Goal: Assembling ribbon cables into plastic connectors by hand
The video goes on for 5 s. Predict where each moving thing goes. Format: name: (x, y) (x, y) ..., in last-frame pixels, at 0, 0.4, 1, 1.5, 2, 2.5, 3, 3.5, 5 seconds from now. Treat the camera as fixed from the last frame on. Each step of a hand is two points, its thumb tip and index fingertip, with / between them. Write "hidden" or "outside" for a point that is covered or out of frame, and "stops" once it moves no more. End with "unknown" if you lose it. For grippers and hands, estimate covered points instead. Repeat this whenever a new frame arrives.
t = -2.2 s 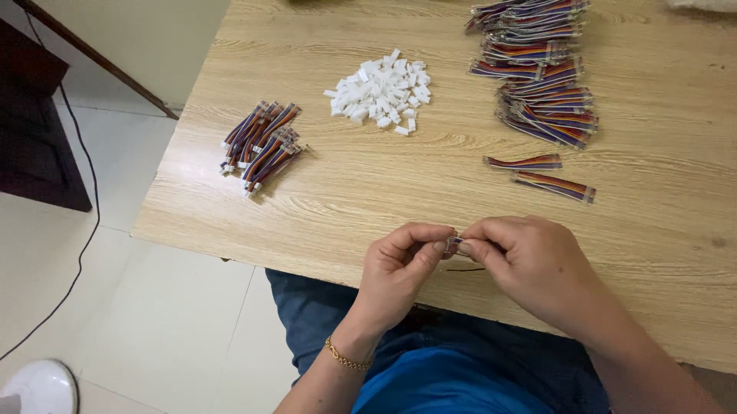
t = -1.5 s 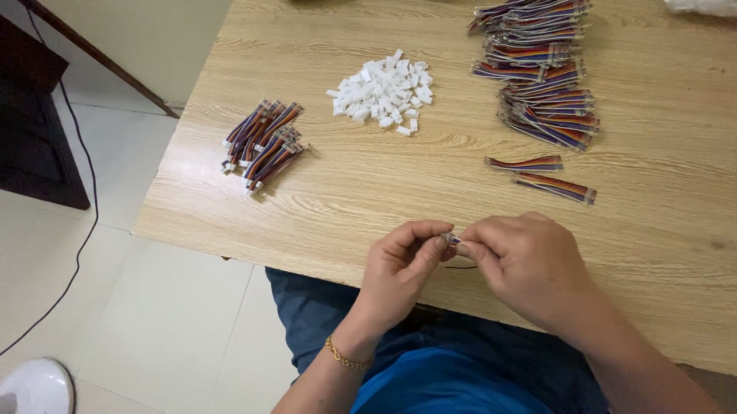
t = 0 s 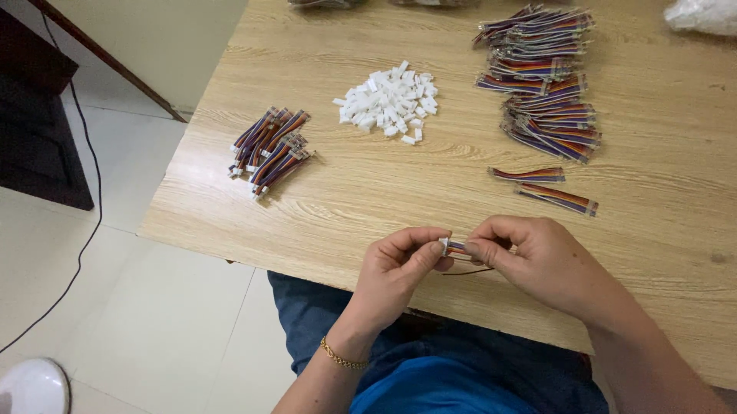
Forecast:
multicolored ribbon cable: (468, 250) (462, 249) (461, 248) (459, 234) (470, 218) (472, 235) (472, 232) (473, 218) (472, 228)
white plastic connector: (444, 246) (445, 245) (447, 245) (441, 227) (443, 202) (437, 216) (441, 213) (444, 199) (454, 217)
left hand: (440, 248)/(448, 235) (441, 251)/(448, 240) (444, 250)/(451, 237) (436, 229)/(443, 218) (453, 248)/(453, 234) (442, 233)/(447, 233) (441, 233)/(447, 239) (434, 234)/(440, 233) (449, 242)/(452, 240)
right hand: (466, 247)/(470, 259) (466, 248)/(472, 252) (461, 249)/(466, 255) (456, 233)/(459, 245) (475, 225)/(470, 238) (474, 245)/(473, 254) (474, 242)/(477, 260) (481, 234)/(473, 221) (469, 248)/(473, 250)

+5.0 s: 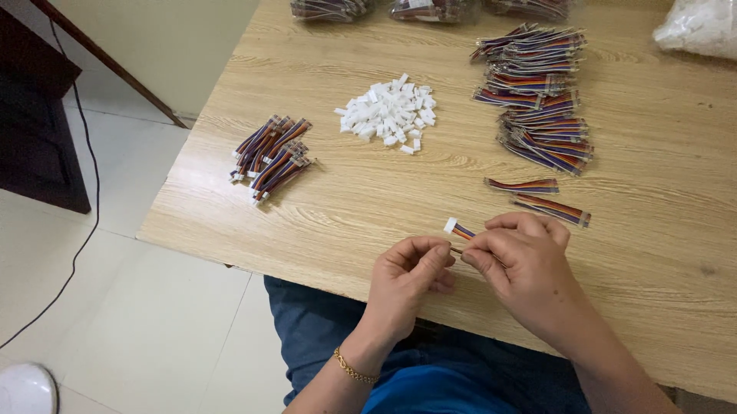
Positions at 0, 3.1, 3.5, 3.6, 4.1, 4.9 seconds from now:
multicolored ribbon cable: (468, 236) (489, 255) (486, 254) (489, 255) (476, 252) (465, 256)
white plastic connector: (450, 225) (461, 240) (457, 239) (459, 239) (452, 241) (441, 253)
right hand: (465, 255)/(469, 258) (476, 262)/(480, 270) (475, 262)/(477, 267) (475, 263)/(477, 266) (468, 274)/(468, 275) (466, 269)/(468, 273)

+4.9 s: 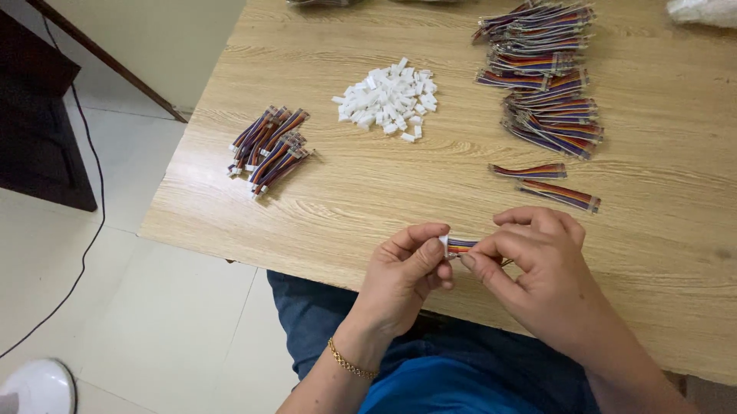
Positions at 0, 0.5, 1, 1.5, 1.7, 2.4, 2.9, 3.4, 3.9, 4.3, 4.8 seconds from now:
multicolored ribbon cable: (469, 247) (469, 247) (468, 246) (468, 246) (470, 244) (470, 246) (468, 243) (468, 243) (465, 237) (456, 234) (459, 221)
left hand: (439, 244)/(445, 231) (440, 244)/(448, 231) (441, 244)/(449, 231) (443, 245)/(451, 233) (447, 245)/(452, 233) (450, 248)/(453, 235) (449, 248)/(451, 234) (451, 248)/(454, 236) (453, 242)/(454, 232) (440, 236)/(442, 226) (423, 221)/(420, 203)
right hand: (470, 261)/(472, 265) (470, 261)/(478, 268) (469, 257)/(480, 266) (470, 257)/(480, 267) (471, 254)/(482, 263) (471, 257)/(479, 266) (468, 253)/(475, 255) (466, 253)/(477, 261) (465, 247)/(476, 253) (467, 240)/(469, 243) (560, 208)/(569, 203)

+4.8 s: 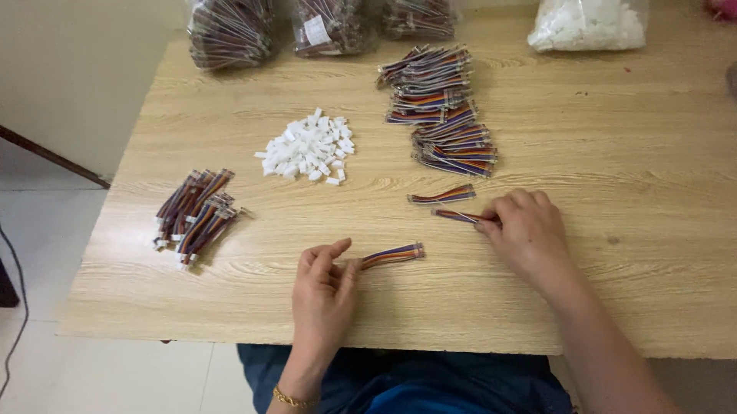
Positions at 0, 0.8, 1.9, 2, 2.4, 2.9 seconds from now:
multicolored ribbon cable: (466, 217) (456, 262) (434, 261) (431, 259) (424, 252) (433, 245)
left hand: (356, 263)/(350, 245) (453, 264)/(447, 270) (429, 271)/(438, 269) (428, 268)/(435, 267) (410, 258)/(417, 264) (406, 255)/(409, 262)
right hand: (479, 225)/(487, 218) (471, 258)/(469, 244) (450, 254)/(441, 236) (452, 252)/(442, 235) (451, 240)/(443, 216) (455, 238)/(452, 207)

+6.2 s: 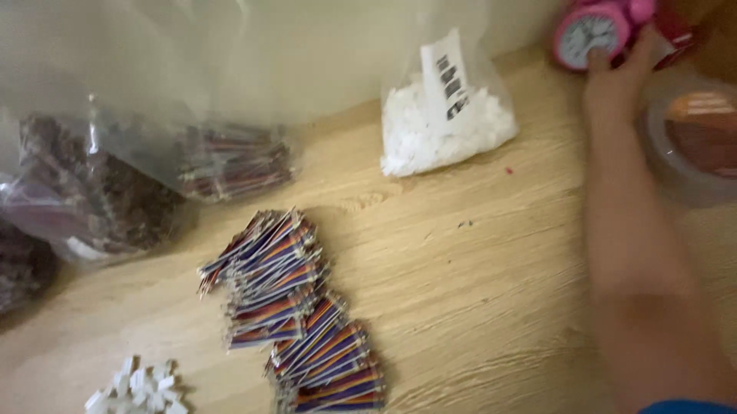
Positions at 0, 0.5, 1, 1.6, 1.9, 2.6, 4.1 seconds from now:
pink alarm clock: (592, 37) (587, 57) stops
right hand: (597, 50)/(647, 14) (598, 71)/(655, 33) (481, 278)/(497, 237) outside outside outside outside

